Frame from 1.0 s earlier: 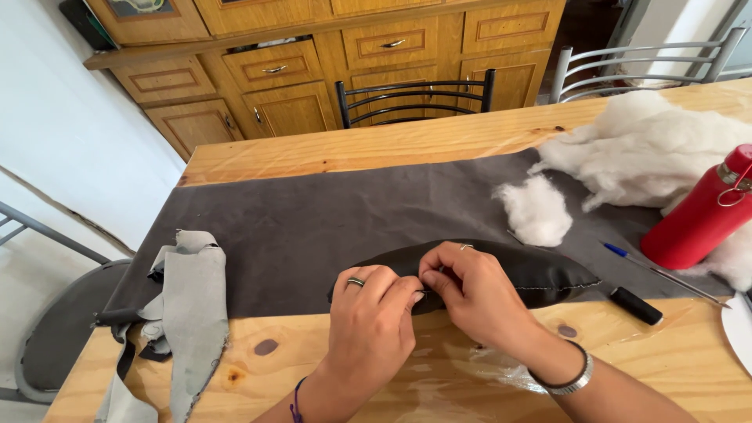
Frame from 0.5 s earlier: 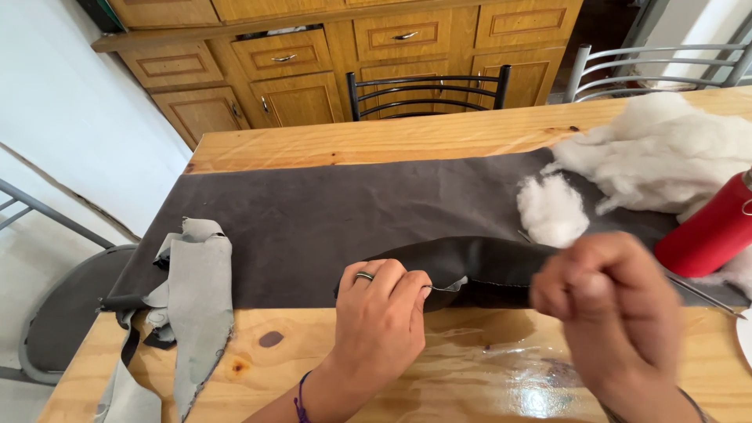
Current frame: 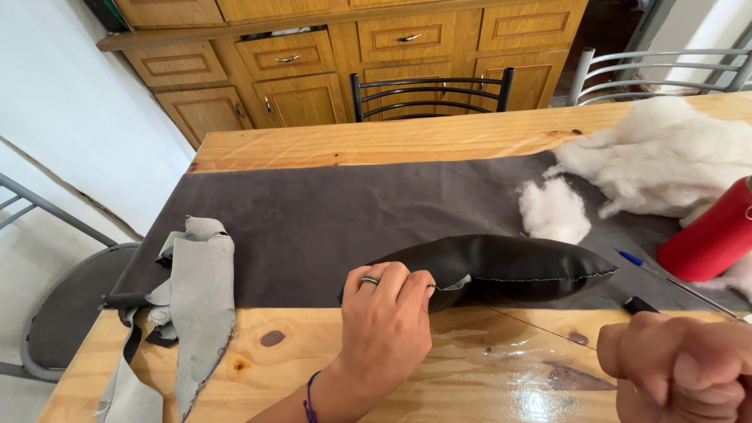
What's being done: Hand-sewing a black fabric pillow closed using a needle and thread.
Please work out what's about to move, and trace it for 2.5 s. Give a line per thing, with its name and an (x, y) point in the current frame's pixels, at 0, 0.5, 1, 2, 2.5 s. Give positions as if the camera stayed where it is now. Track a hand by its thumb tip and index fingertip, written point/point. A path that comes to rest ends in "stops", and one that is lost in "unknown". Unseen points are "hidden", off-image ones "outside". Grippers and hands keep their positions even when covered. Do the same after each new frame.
black fabric pillow: (472, 269) (472, 271) (466, 254) (472, 255) (473, 255)
sewing needle with thread: hidden (498, 280) (434, 284) stops
left hand: (420, 285)/(424, 291) (408, 277)/(415, 291) (404, 270)/(408, 278) (410, 274)/(413, 281) (410, 273)/(414, 282)
right hand: (679, 387)/(685, 383) (523, 293)/(517, 283) (439, 295)/(439, 301) (434, 293)/(436, 303) (433, 294)/(435, 306)

